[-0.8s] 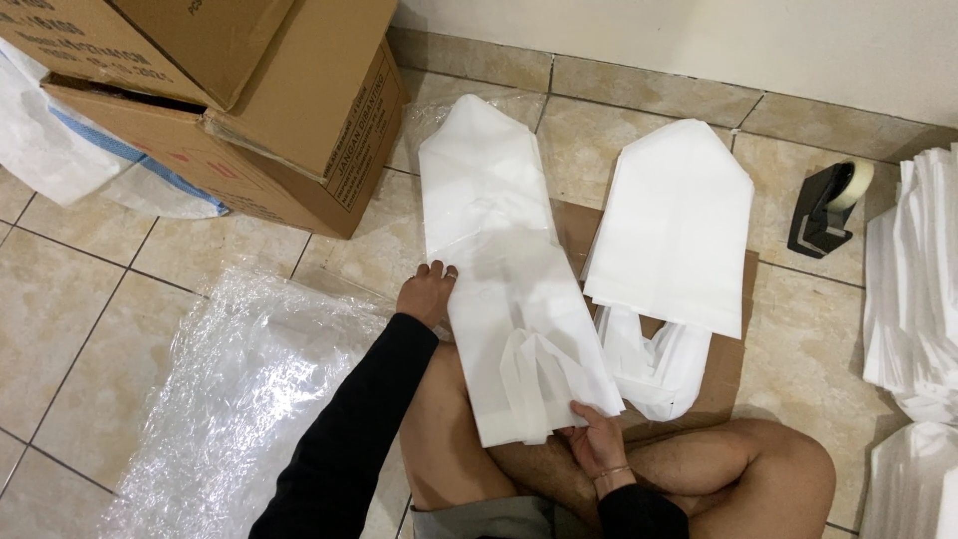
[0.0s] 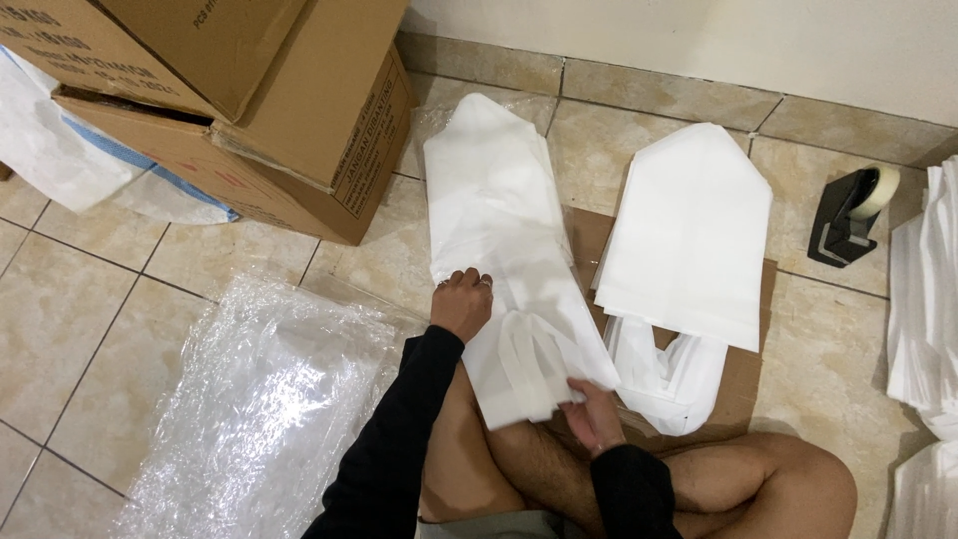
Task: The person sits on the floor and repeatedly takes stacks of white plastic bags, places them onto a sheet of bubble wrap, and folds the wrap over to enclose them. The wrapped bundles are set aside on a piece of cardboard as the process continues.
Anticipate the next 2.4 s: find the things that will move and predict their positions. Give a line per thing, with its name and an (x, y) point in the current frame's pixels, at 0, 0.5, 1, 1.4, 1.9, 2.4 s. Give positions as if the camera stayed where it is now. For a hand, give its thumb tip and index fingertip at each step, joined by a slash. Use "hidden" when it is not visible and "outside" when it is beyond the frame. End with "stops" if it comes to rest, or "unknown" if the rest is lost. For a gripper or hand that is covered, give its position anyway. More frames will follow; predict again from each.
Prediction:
stack of white bags: (525, 317) (526, 314) (505, 246) (495, 204) (492, 190) (496, 194)
left hand: (485, 293)/(484, 284) (489, 293)/(488, 287) (489, 294)/(489, 292) (496, 300)/(491, 299) stops
right hand: (569, 379)/(571, 368) (566, 373)/(569, 361) (537, 314)/(542, 310) (514, 263)/(517, 266) (522, 254)/(536, 264) (522, 254)/(523, 271)

